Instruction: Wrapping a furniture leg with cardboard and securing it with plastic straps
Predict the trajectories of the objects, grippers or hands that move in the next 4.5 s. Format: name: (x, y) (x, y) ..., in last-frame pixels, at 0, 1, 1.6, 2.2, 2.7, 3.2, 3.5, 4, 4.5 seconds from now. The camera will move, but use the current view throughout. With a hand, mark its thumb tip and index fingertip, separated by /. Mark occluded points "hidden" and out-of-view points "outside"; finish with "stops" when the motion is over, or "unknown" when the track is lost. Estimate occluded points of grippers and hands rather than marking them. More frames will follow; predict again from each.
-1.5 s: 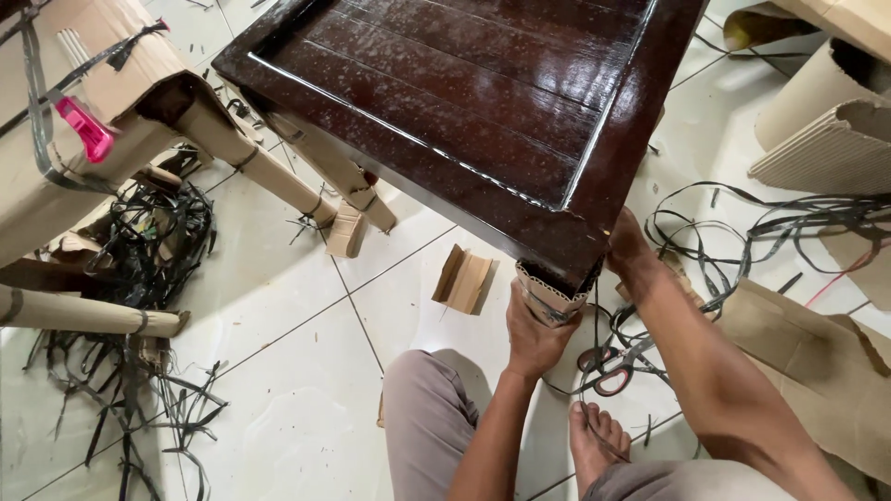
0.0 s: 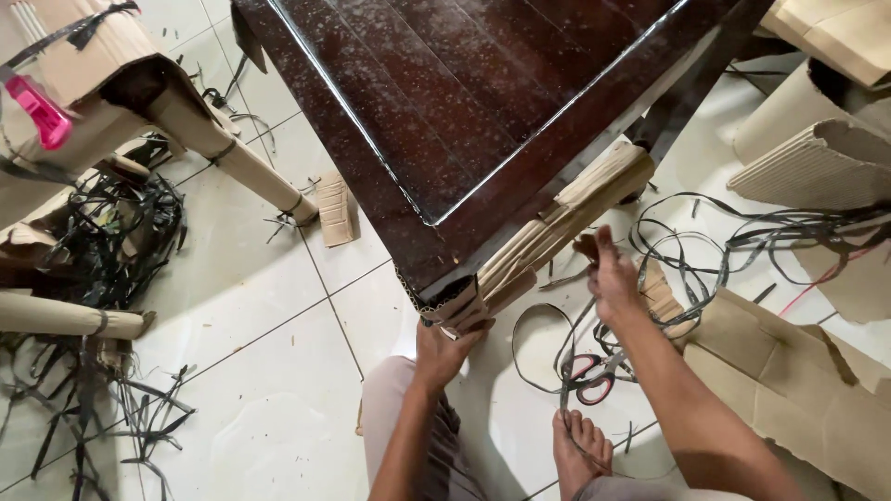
dark wooden chair: (480, 77) (482, 65) (501, 65) (516, 63) (509, 86) stops
long folded cardboard sleeve: (564, 223) (570, 209) (551, 226) (539, 249) (540, 253) (540, 247) (542, 249) stops
black plastic strap: (572, 341) (581, 319) (550, 336) (550, 336) (550, 336) (550, 336) (550, 336) (550, 336) (538, 366)
left hand: (495, 334)/(477, 305) (516, 250)/(518, 255) (496, 276)/(497, 257) (479, 279)/(481, 246) (474, 279)/(474, 269) stops
right hand: (602, 222)/(588, 246) (590, 180)/(598, 193) (576, 201)/(585, 208) (575, 235)/(584, 244) (576, 232)/(585, 244) (574, 212)/(585, 224) (578, 217)/(589, 232) (588, 217)/(579, 247) (548, 306)/(542, 325)

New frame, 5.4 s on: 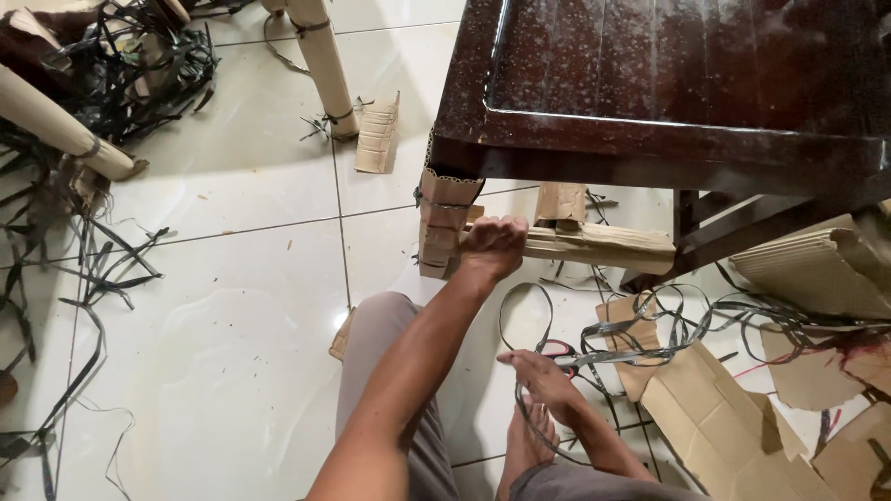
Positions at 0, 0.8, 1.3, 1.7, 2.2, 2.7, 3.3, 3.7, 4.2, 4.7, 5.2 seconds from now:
black plastic strap: (526, 367) (549, 357) (518, 347) (505, 350) (512, 350) (507, 350) (506, 368) (508, 374) (504, 366) (501, 358) (507, 328)
red and black scissors: (568, 358) (568, 358) (568, 358) (568, 358) (568, 358) (560, 359) (561, 324) (587, 327) (584, 320) (579, 311) (579, 311)
left hand: (507, 236)/(515, 236) (515, 241)/(517, 235) (484, 289)/(487, 272) (478, 297)/(482, 296) (471, 294)/(474, 291) (490, 299)/(488, 299) (486, 307)/(487, 308) (496, 344)/(497, 341) (494, 315)/(494, 313) (477, 287)/(479, 288) (481, 264)/(480, 262)
right hand: (514, 357)/(498, 360) (561, 308)/(554, 316) (508, 298)/(507, 293) (476, 328)/(480, 325) (606, 370)/(603, 370) (580, 360)/(568, 340) (571, 321)/(568, 316) (584, 316)/(589, 311) (500, 311)/(497, 308) (511, 225)/(511, 223) (494, 222)/(495, 224)

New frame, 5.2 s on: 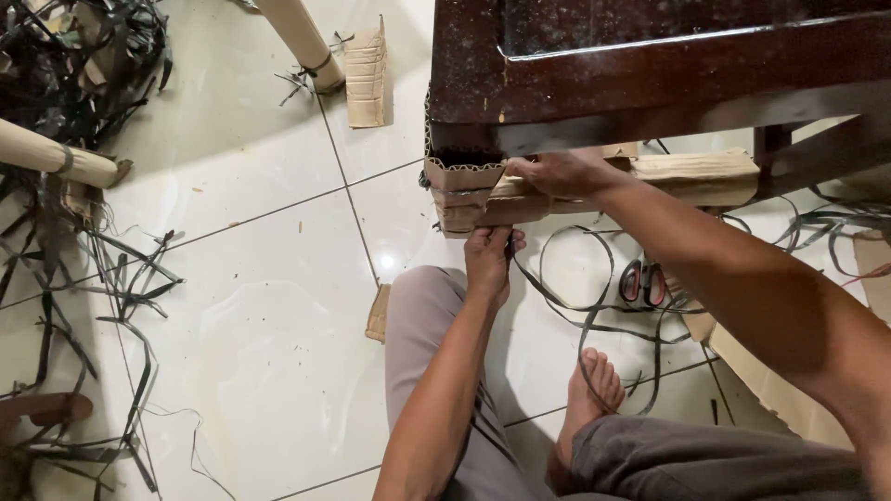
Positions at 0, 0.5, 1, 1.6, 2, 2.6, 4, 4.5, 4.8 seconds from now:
black plastic strap: (550, 299) (548, 292) (542, 301) (550, 271) (548, 275) (531, 282) (511, 228) stops
left hand: (510, 224)/(509, 221) (509, 219)/(510, 216) (503, 226)/(502, 223) (504, 219)/(506, 217) (511, 224)/(504, 227) (504, 227)/(497, 229) (501, 238)/(506, 250) (514, 253)/(514, 257) (523, 262)/(526, 264)
right hand: (519, 170)/(521, 171) (506, 183)/(511, 167) (532, 201)/(526, 175) (530, 188)/(519, 173) (509, 171)/(514, 176) (507, 218)/(507, 211) (510, 232)/(515, 232) stops

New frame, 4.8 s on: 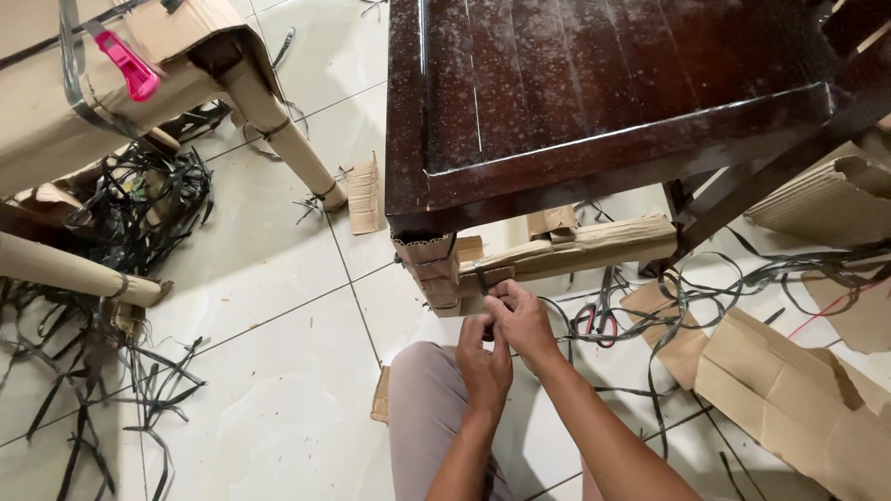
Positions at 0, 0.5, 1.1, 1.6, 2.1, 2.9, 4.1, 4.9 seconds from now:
left hand: (497, 320)/(500, 321) (476, 306)/(482, 300) (485, 303)/(486, 297) (491, 300)/(484, 291) (491, 304)/(474, 298) (477, 307)/(468, 310) (484, 312)/(479, 304) (482, 307)/(482, 308)

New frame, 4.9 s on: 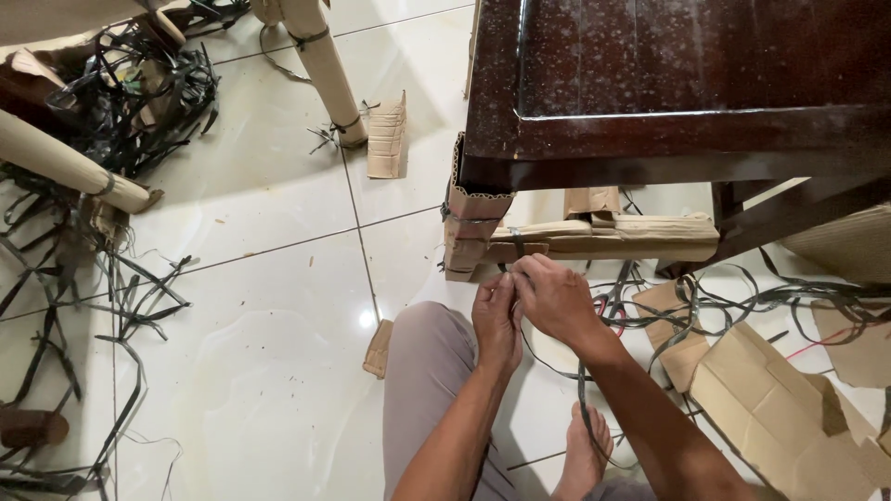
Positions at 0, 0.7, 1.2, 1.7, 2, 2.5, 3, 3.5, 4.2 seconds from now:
left hand: (507, 277)/(506, 277) (501, 276)/(513, 296) (504, 277)/(512, 304) (498, 265)/(504, 288) (491, 268)/(502, 285) (503, 263)/(520, 286) (517, 271)/(524, 288) (509, 265)/(514, 283) (508, 264)/(518, 282)
right hand: (513, 277)/(516, 279) (517, 273)/(517, 281) (520, 281)/(518, 278) (532, 268)/(522, 259) (536, 263)/(534, 247) (536, 265)/(531, 268) (538, 265)/(519, 266) (537, 258)/(524, 254) (537, 266)/(518, 264)

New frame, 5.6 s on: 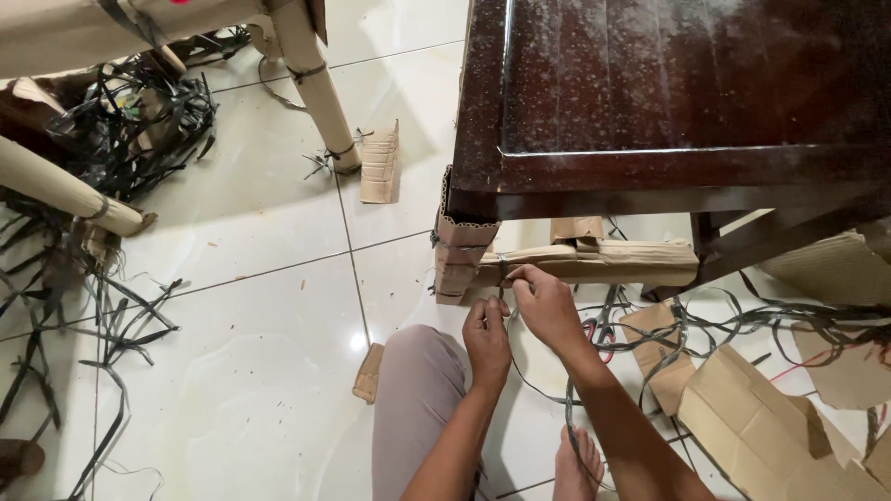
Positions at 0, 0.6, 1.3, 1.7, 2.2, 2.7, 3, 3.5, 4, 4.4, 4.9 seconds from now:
left hand: (490, 295)/(505, 316) (481, 295)/(498, 308) (498, 293)/(504, 308) (493, 289)/(491, 287) (497, 286)/(497, 286) (494, 290)/(496, 289) (495, 288)/(494, 289) (492, 291)/(495, 291) (493, 290)/(494, 289) (496, 291)/(497, 292) (489, 291)/(484, 294)
right hand: (517, 283)/(506, 278) (511, 295)/(497, 289) (505, 297)/(498, 290) (501, 294)/(502, 291) (504, 297)/(500, 296) (506, 290)/(513, 282) (504, 290)/(503, 285) (501, 297)/(503, 289) stops

